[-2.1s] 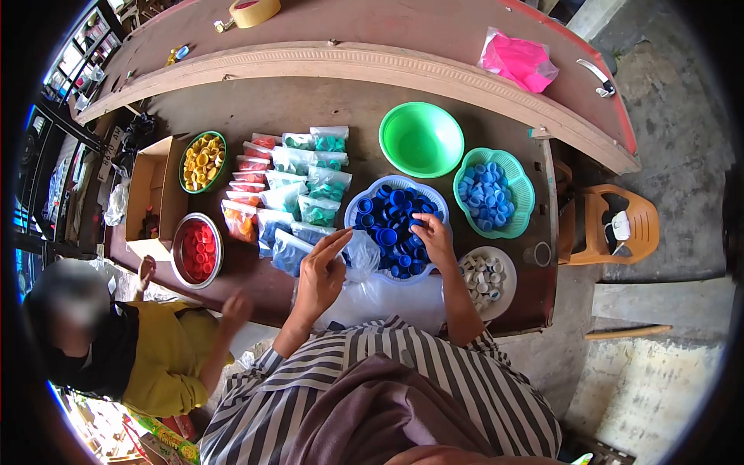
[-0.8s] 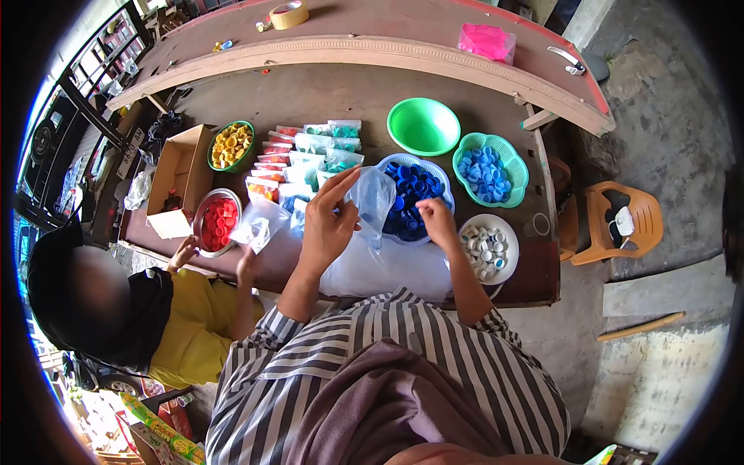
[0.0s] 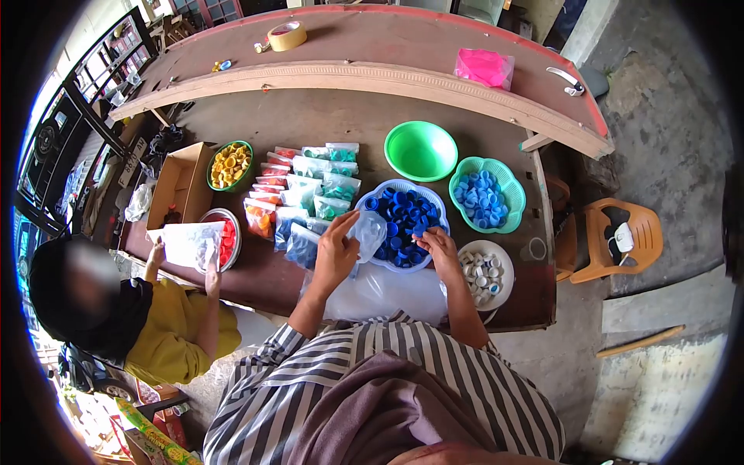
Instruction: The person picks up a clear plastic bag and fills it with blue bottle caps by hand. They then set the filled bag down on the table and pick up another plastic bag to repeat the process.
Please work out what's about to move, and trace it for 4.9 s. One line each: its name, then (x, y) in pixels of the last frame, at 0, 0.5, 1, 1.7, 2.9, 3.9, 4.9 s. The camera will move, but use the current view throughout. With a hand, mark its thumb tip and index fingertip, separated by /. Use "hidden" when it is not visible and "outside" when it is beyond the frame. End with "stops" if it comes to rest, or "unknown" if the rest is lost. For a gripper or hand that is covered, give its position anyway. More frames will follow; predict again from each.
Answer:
clear plastic bag for blue caps: (367, 236) (369, 232) (355, 229) (368, 227) (416, 210) (411, 229) (402, 231)
left hand: (350, 241)/(357, 213) (353, 240)/(361, 211) (339, 236)/(346, 208) (354, 234)/(362, 206) (382, 260)/(384, 241) (376, 256)/(383, 258) (379, 271)/(385, 255)
right hand: (424, 232)/(421, 232) (402, 220)/(403, 213) (396, 216)/(398, 206) (403, 217)/(412, 204) (402, 234)/(391, 230) (404, 252)/(401, 230) (399, 261)/(403, 227)

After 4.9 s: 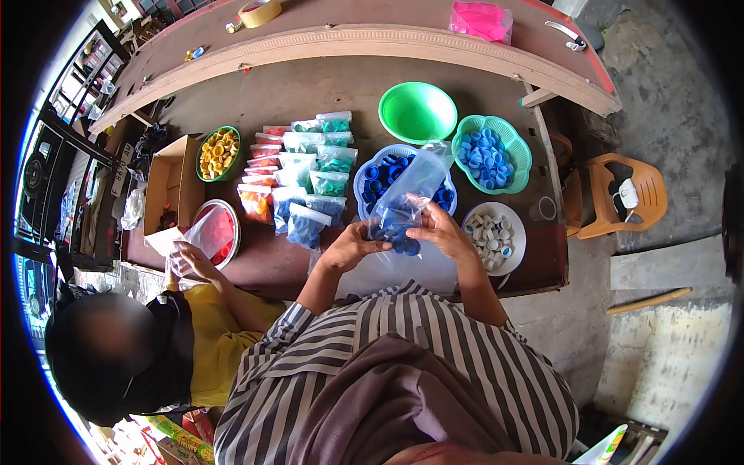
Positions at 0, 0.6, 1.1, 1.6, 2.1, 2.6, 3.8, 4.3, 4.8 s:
clear plastic bag for blue caps: (408, 201) (405, 200) (350, 231) (350, 213) (359, 207) (362, 209) stops
left hand: (387, 246)/(392, 228) (368, 222)/(377, 216) (345, 204)/(334, 189) (331, 216)/(331, 191) (341, 222)/(353, 208) (347, 213)/(359, 189) (344, 230)/(353, 199) (351, 223)/(360, 189) (349, 226)/(355, 192)
right hand: (407, 234)/(408, 196) (409, 223)/(402, 201) (371, 259)/(356, 246) (407, 197)/(404, 192) (413, 187)/(415, 188) (425, 190)/(420, 191) (405, 191)/(402, 185) (402, 188)/(400, 175) (415, 200)/(412, 196)

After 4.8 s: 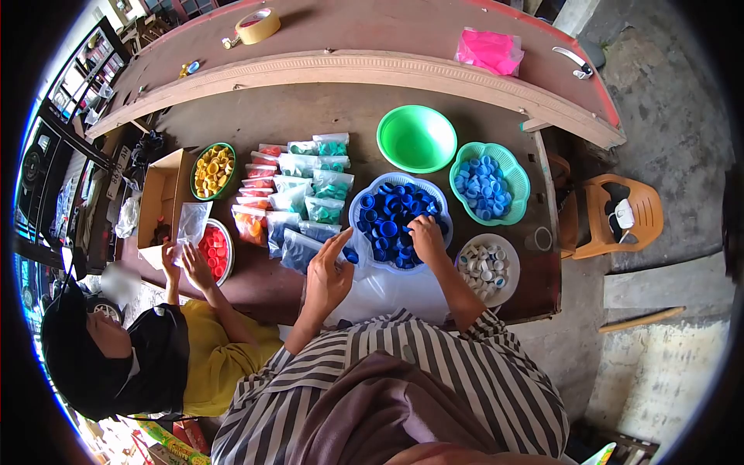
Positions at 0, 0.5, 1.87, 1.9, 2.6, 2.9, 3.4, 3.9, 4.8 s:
clear plastic bag for blue caps: (357, 253) (359, 255) (357, 253) (357, 254) (355, 258) (357, 254) (358, 259) (358, 269) (345, 253)
left hand: (343, 265)/(350, 231) (346, 265)/(354, 230) (343, 266)/(353, 229) (344, 266)/(354, 229) (339, 273)/(347, 235) (342, 268)/(350, 231) (343, 274)/(350, 237) (345, 284)/(350, 251) (333, 257)/(340, 224)
right hand: (410, 231)/(408, 226) (410, 226)/(411, 212) (411, 211)/(409, 218) (413, 212)/(408, 219) (428, 214)/(428, 206) (431, 216)/(427, 206) (419, 225)/(419, 212) (415, 236)/(420, 219) (382, 239)/(380, 214)

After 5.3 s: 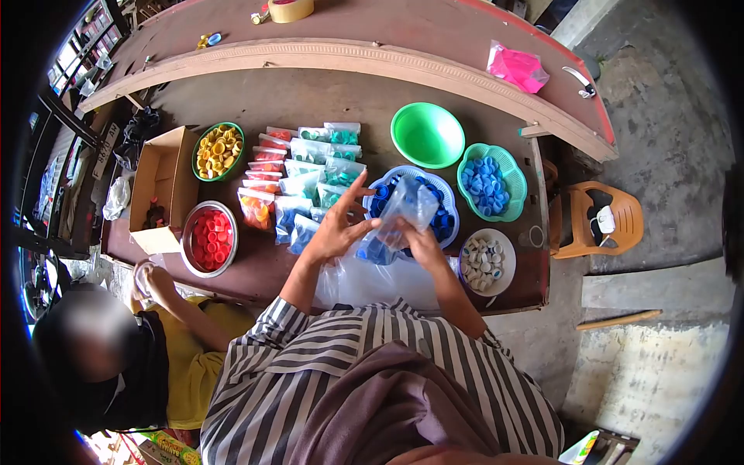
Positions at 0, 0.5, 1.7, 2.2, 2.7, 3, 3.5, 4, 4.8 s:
clear plastic bag for blue caps: (398, 221) (415, 219) (372, 231) (361, 241) (374, 237) (373, 239) (376, 230) (376, 230) (384, 239)
left hand: (377, 225)/(366, 176) (384, 247)/(388, 235) (365, 241)/(355, 216) (358, 242)/(359, 223) (374, 235)/(387, 216) (376, 231)/(392, 210) outside outside outside
right hand: (399, 221)/(389, 216) (433, 191)/(419, 188) (383, 244)/(372, 233) (443, 224)/(445, 211) (435, 218)/(437, 203) (400, 239)/(393, 231) (441, 222)/(440, 217) (434, 225)/(439, 216) (406, 221)/(413, 207)

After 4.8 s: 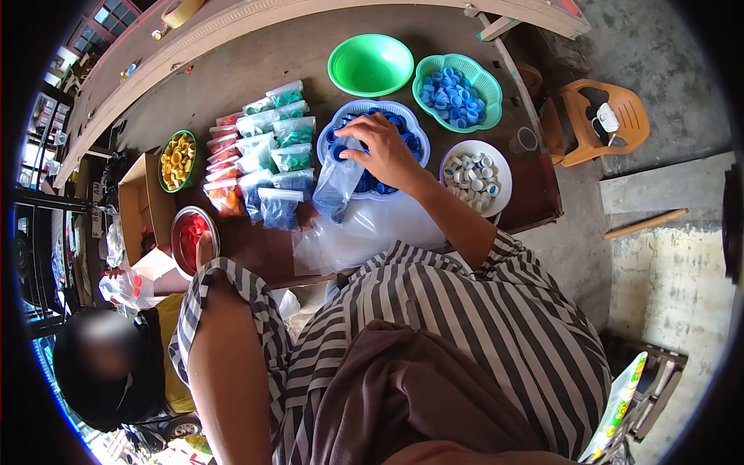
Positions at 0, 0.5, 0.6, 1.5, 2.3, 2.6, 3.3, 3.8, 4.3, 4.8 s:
clear plastic bag for blue caps: (337, 183) (338, 187) (337, 189) (365, 130) (369, 131) (357, 139) (375, 181) (376, 178) (376, 171) (379, 172)
right hand: (343, 154)/(346, 137) (350, 169)/(342, 154) (335, 174)/(322, 163) (370, 79)/(369, 60) (396, 103)/(394, 81) (388, 147)/(381, 142) (398, 194)/(402, 197) (388, 212)/(393, 200) (391, 197)/(398, 193) (388, 197)/(392, 185)

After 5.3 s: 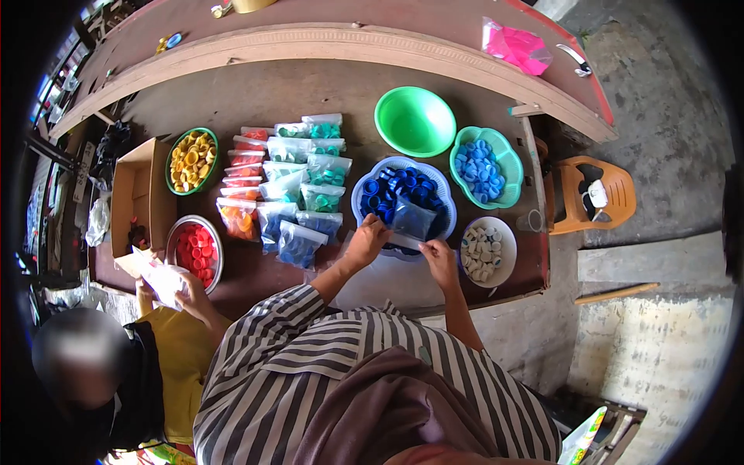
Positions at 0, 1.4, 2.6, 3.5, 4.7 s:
clear plastic bag for blue caps: (409, 224) (322, 244) hidden (318, 237) (318, 237)
folded packet of dark blue caps: (299, 245) (283, 248) hidden (275, 245) (275, 245)
left hand: (390, 233)/(384, 231) (277, 246)/(274, 233) unknown
right hand: (419, 247)/(424, 247) (425, 251)/(422, 246) (426, 252)/(425, 246) (424, 288)/(428, 280) (459, 262)/(457, 259)

